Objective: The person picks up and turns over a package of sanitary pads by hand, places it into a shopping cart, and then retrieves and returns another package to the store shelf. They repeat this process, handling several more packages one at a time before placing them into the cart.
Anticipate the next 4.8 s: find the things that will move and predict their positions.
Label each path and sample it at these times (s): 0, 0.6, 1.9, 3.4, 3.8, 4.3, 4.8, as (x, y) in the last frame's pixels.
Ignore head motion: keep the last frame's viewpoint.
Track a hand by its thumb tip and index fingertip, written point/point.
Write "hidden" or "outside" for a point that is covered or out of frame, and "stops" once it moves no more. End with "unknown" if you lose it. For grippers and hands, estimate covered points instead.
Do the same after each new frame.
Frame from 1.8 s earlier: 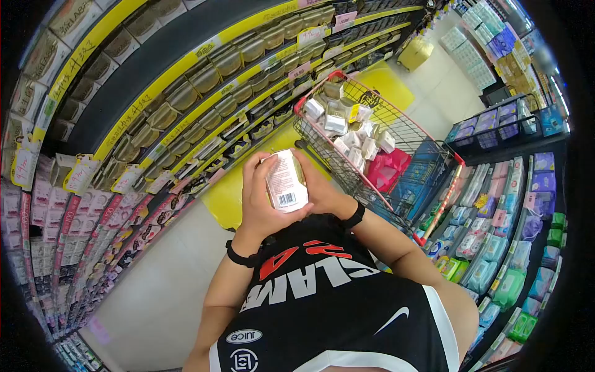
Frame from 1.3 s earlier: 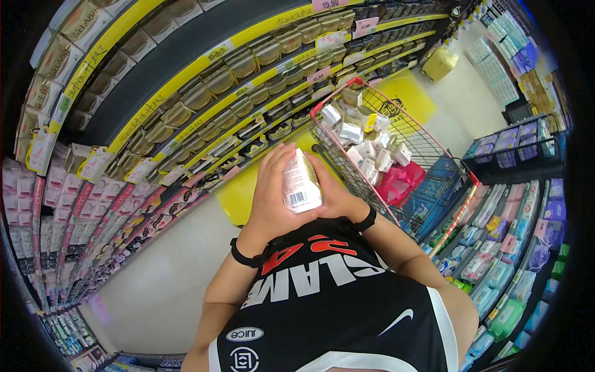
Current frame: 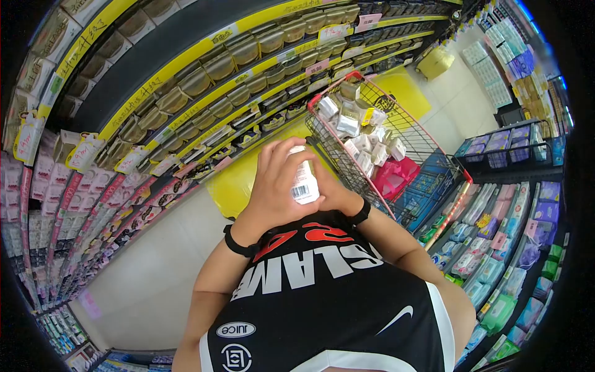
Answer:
gold and white sanitary pad package: (302, 177) (298, 177) (297, 179) (300, 191) (302, 187) (326, 182) (340, 182)
left hand: (317, 196)/(311, 156) (313, 195)/(308, 157) (310, 211)/(276, 154) (309, 215)/(297, 165) (306, 206)/(303, 165) (336, 203)/(326, 163) (346, 202)/(340, 169)
right hand: (298, 200)/(302, 146) (295, 200)/(297, 145) (310, 166)/(285, 166) (307, 169)/(284, 176) (310, 166)/(286, 167) (325, 168)/(303, 145) (336, 163)/(316, 144)

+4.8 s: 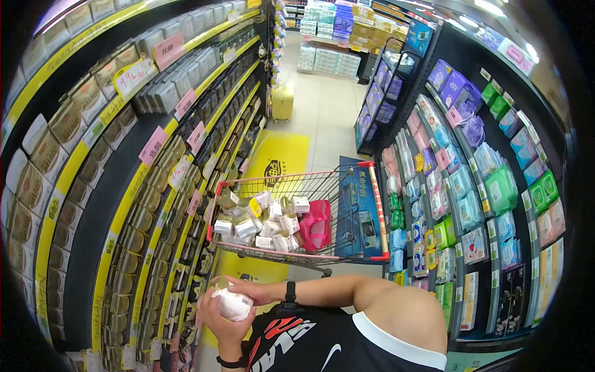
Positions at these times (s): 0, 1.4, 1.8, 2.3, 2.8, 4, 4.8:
gold and white sanitary pad package: (232, 300) (270, 227) (279, 232) hidden hidden hidden hidden
left hand: (251, 307)/(220, 296) (284, 269)/(263, 246) (283, 271)/(272, 257) (260, 300)/(251, 294) (231, 341)/(218, 349) outside outside
right hand: (227, 286)/(211, 281) (279, 218)/(263, 227) (265, 250)/(262, 257) (247, 284)/(246, 288) (223, 328)/(225, 328) (301, 291)/(305, 285) (274, 257)/(268, 239)

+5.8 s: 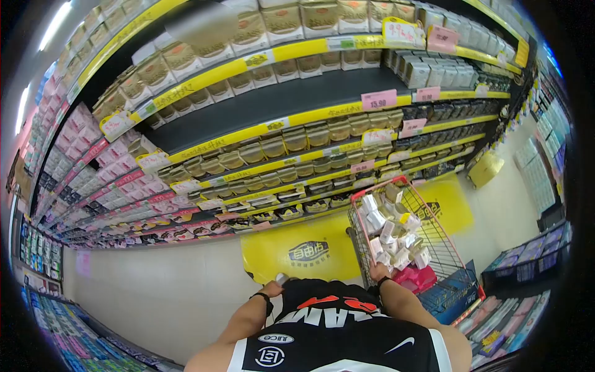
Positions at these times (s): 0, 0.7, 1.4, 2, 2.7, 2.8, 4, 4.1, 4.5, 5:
gold and white sanitary pad package: hidden hidden (405, 13) (405, 13) (429, 19) (445, 42) (402, 177) (401, 178) (401, 173) (397, 166)
red-trimmed wire shopping cart: (409, 246) (425, 247) (437, 205) stops
left hand: (283, 289)/(279, 292) (310, 261)/(305, 260) (308, 223)/(304, 220) (317, 218)/(311, 219) (320, 220)/(315, 219) (332, 209)/(326, 208) (402, 195)/(408, 153) (399, 196)/(405, 155) (398, 188)/(402, 153) (389, 169)/(386, 154)
right hand: (371, 260)/(375, 267) (385, 265)/(389, 273) (399, 208)/(406, 209) (414, 15)/outside (438, 30)/(448, 17) (453, 49)/(464, 41) (411, 175)/(408, 165) (405, 178)/(406, 165) (395, 178)/(407, 164) (402, 175)/(407, 167)

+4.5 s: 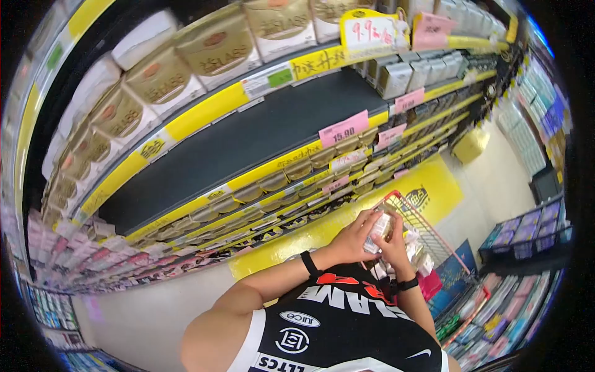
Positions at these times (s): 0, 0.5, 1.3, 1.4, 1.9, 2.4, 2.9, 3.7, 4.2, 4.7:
gold and white sanitary pad package: (379, 231) (375, 220) (377, 223) (378, 226) (375, 226) (384, 239) (414, 257) (397, 300) stops
left hand: (376, 252)/(380, 209) (365, 228)/(361, 202) (365, 214)/(365, 207) (368, 217)/(368, 213) (366, 224)/(375, 221) (366, 235)/(361, 233) (370, 247)/(366, 244) (364, 250)/(360, 247) (350, 253)/(346, 251) (367, 256)/(364, 252)
right hand: (372, 237)/(388, 211) (382, 231)/(388, 213) (382, 231)/(386, 211) (381, 233)/(386, 215) (390, 225)/(387, 211) (392, 237)/(390, 226) (417, 250)/(418, 245) (433, 271)/(431, 276) (398, 275)/(401, 273) (353, 338)/(357, 338)

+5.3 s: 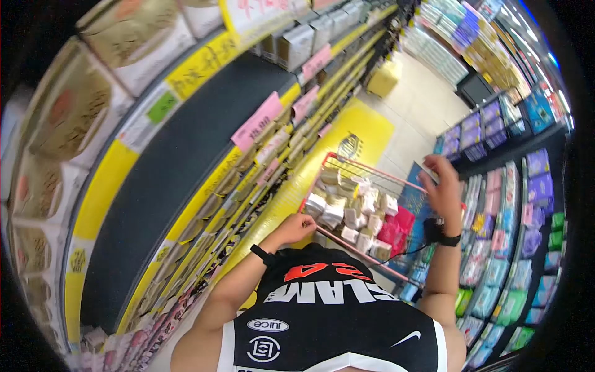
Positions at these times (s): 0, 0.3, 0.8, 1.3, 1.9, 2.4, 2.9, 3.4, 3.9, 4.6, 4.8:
gold and white sanitary pad package: hidden hidden outside outside outside (362, 223) (371, 224) (384, 221) (380, 192) (348, 238) (325, 263)
left hand: (315, 227)/(313, 226) (302, 223)/(299, 222) (297, 232)/(293, 230) (294, 240)/(289, 238) (310, 229)/(306, 225) (374, 250)/(388, 203) (384, 251)/(399, 222) (392, 238)/(411, 216) (401, 227)/(409, 196) (355, 270)/(351, 256) (329, 287)/(315, 277)
right hand: (424, 174)/(429, 161) (423, 55)/(417, 24) outside outside (415, 11)/outside (369, 212)/(361, 196) (383, 211)/(357, 213) (396, 194)/(375, 199) (385, 179)/(368, 177) (363, 216)/(338, 221) (344, 247)/(321, 244)

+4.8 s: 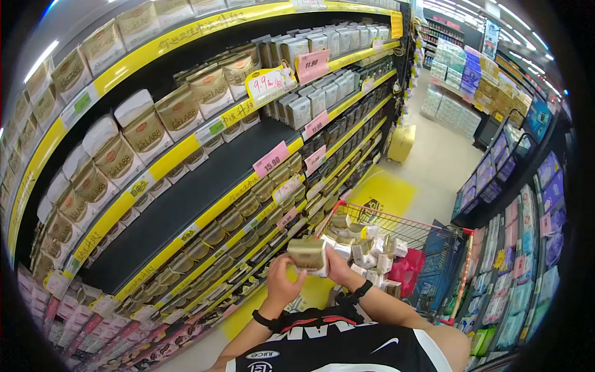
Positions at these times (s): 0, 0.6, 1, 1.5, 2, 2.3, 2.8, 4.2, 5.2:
gold and white sanitary pad package: (308, 257) (307, 298) (340, 304) (373, 329) (393, 325) (380, 331) (379, 329) (371, 338) (368, 332)
left hand: (306, 271)/(295, 258) (300, 307)/(301, 288) (325, 318)/(314, 302) (378, 343)/(373, 328) (396, 341)/(393, 327) (389, 344)/(382, 330) (370, 344)/(368, 333) (364, 339)/(358, 329) (364, 344)/(358, 329)
right hand: (324, 246)/(307, 245) (321, 296)/(322, 281) (342, 309)/(345, 290) (378, 332)/(377, 314) (398, 326)/(396, 314) (392, 331)/(391, 320) (383, 336)/(382, 320) (379, 338)/(378, 326) (375, 331)/(369, 320)

